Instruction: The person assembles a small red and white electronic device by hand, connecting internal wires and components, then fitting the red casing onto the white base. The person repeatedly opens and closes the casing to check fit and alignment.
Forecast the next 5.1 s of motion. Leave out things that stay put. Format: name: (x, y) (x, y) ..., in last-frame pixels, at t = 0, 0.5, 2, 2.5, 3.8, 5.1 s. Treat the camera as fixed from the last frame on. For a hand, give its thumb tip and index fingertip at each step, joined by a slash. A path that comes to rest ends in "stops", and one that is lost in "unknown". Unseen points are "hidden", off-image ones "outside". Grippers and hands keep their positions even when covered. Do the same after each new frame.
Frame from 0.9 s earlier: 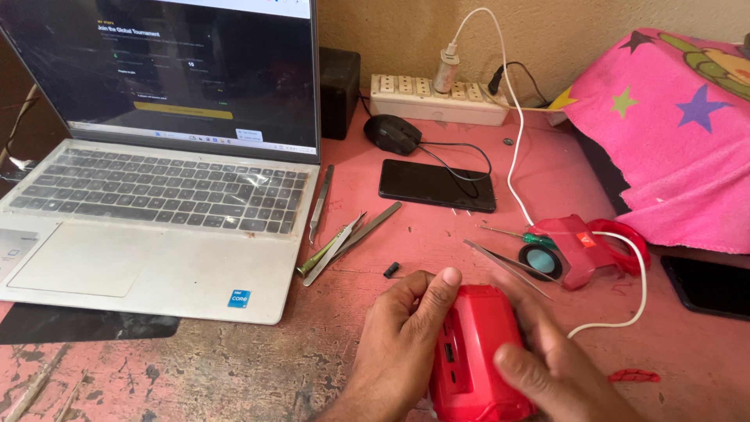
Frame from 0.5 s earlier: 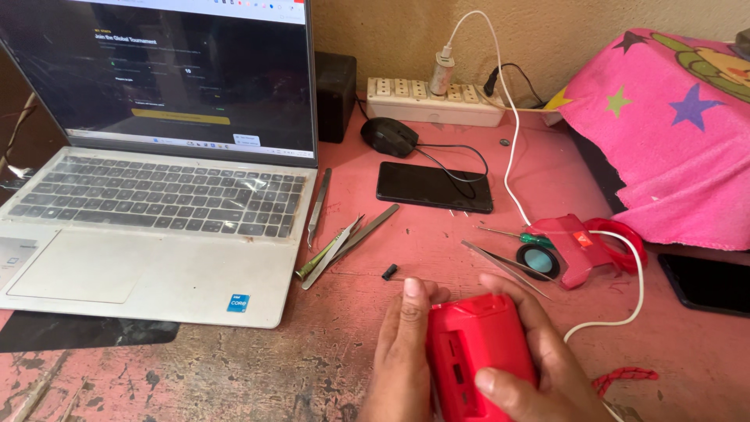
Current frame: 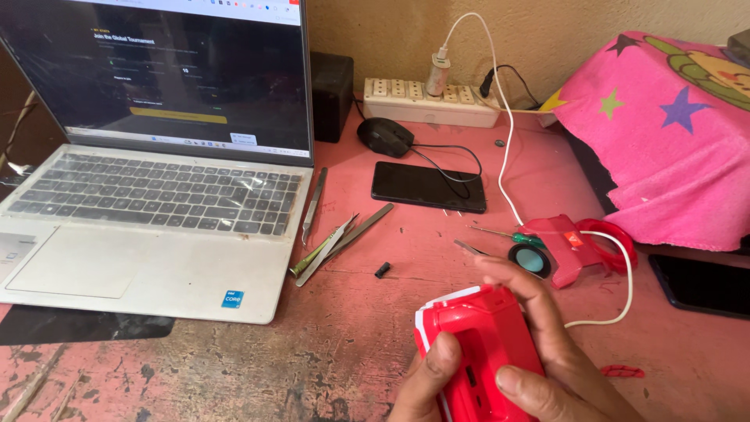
red and white speaker casing: (480, 354) (492, 357) (504, 378) (493, 372) (480, 366) (458, 380)
left hand: (437, 339)/(476, 310) (539, 414)/(495, 297) (465, 339)/(460, 309) (479, 345)/(451, 297) (489, 389)/(491, 311) (414, 376)/(472, 313)
right hand: (508, 381)/(486, 274) (528, 388)/(495, 279) (567, 406)/(515, 313) (555, 390)/(507, 311) (540, 390)/(487, 299) (491, 421)/(500, 358)

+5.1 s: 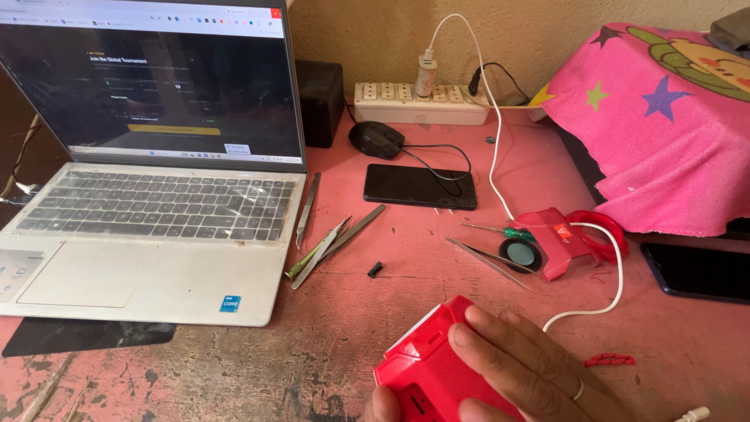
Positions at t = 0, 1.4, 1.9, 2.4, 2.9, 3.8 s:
red and white speaker casing: (443, 369) (489, 371) (461, 344) (456, 327) (477, 284) (465, 290)
long steel tweezers: (490, 260) (581, 262) (626, 259) (512, 286) (542, 269) (602, 249)
left hand: (400, 366)/(458, 305) (412, 360)/(502, 321) (457, 296)/(486, 321) (477, 270)/(506, 316) (477, 316)/(460, 241) (479, 320)/(451, 247)
right hand: (477, 409)/(481, 346) (617, 258)/(579, 244) (641, 257)/(611, 267) (484, 385)/(463, 261) (492, 333)/(493, 244) (581, 253)/(572, 229)

